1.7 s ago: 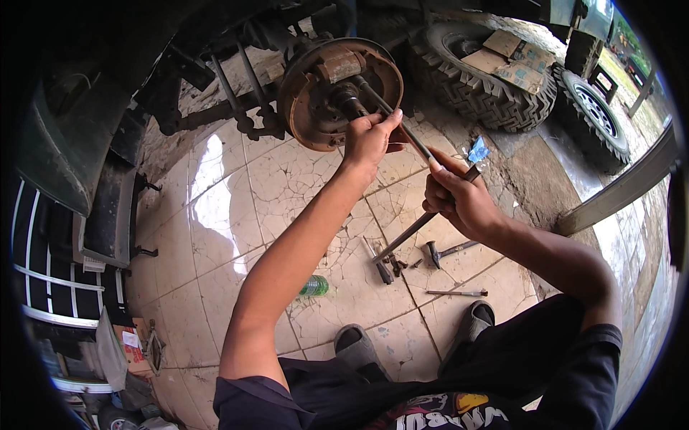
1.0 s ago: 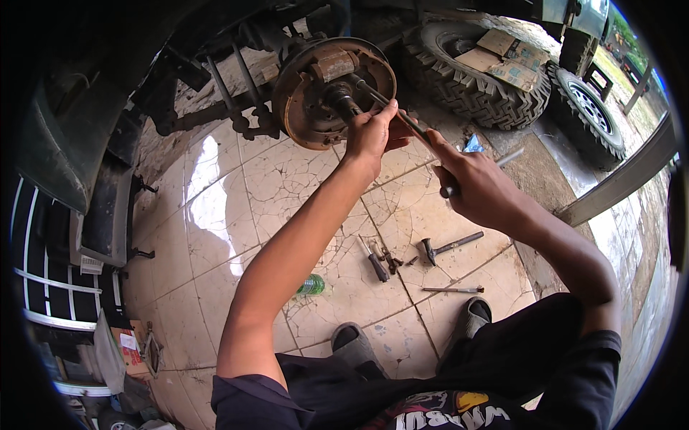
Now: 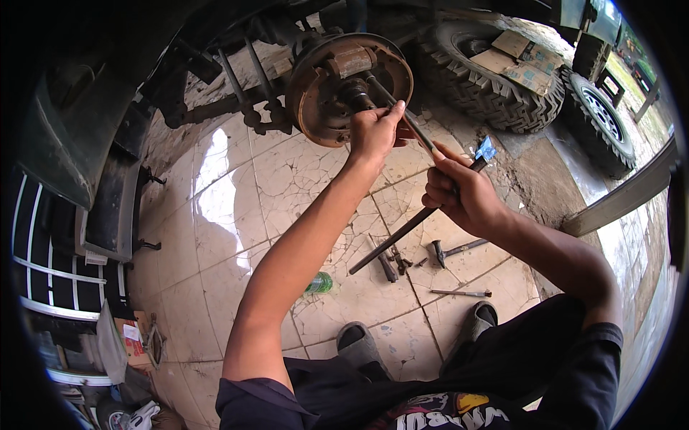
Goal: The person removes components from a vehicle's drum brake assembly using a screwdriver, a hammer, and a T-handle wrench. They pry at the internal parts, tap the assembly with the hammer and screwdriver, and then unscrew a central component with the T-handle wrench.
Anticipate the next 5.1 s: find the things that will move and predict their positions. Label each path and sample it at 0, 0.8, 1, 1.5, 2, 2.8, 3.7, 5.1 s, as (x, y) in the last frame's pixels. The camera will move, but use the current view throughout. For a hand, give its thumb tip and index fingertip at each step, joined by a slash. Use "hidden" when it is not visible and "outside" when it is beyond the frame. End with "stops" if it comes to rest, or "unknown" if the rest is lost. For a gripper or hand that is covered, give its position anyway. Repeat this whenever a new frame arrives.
long silver socket wrench shaft: (409, 123) (417, 126) (415, 122) (413, 123) (415, 121) (415, 122) (417, 126) (424, 126)
dark steel handle bar: (422, 216) (471, 231) (471, 220) (443, 209) (514, 183) (459, 218) (492, 200) (537, 198)
left hand: (401, 103)/(409, 116) (406, 104)/(409, 116) (404, 96)/(408, 109) (404, 98)/(407, 113) (405, 102)/(413, 112) (404, 99)/(407, 108) (405, 103)/(409, 118) (409, 100)/(424, 112)
right hand: (438, 157)/(424, 150) (445, 158)/(429, 153) (444, 152)/(432, 150) (439, 158)/(426, 147) (457, 180)/(442, 137) (442, 158)/(426, 147) (454, 185)/(445, 145) (459, 204)/(451, 144)

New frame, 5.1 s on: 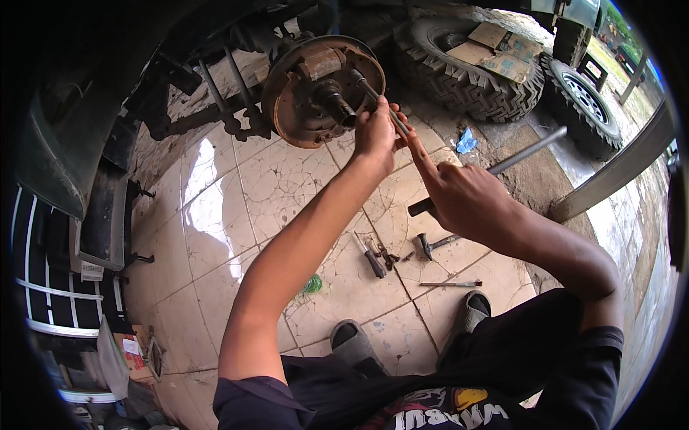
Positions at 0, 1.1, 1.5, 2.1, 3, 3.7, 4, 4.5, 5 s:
long silver socket wrench shaft: (395, 120) (391, 221) (389, 222) (397, 170) (384, 116) (389, 121) (383, 127) (379, 126) (386, 124)
dark steel handle bar: (491, 172) (459, 199) (459, 202) (430, 212) stops
left hand: (381, 97)/(395, 107) (380, 198)/(397, 197) (385, 204)/(389, 201) (389, 153)/(387, 143) (376, 103)/(373, 101) (376, 103)/(383, 101) (381, 108)/(387, 110) (382, 112)/(386, 115) (388, 110)/(392, 116)
right hand: (435, 194)/(421, 135) (420, 220)/(404, 203) (415, 224)/(404, 210) (427, 185)/(414, 202) (413, 136)/(394, 145) (428, 140)/(407, 173) (405, 172)/(425, 184) (405, 183)/(419, 184) (411, 176)/(427, 176)

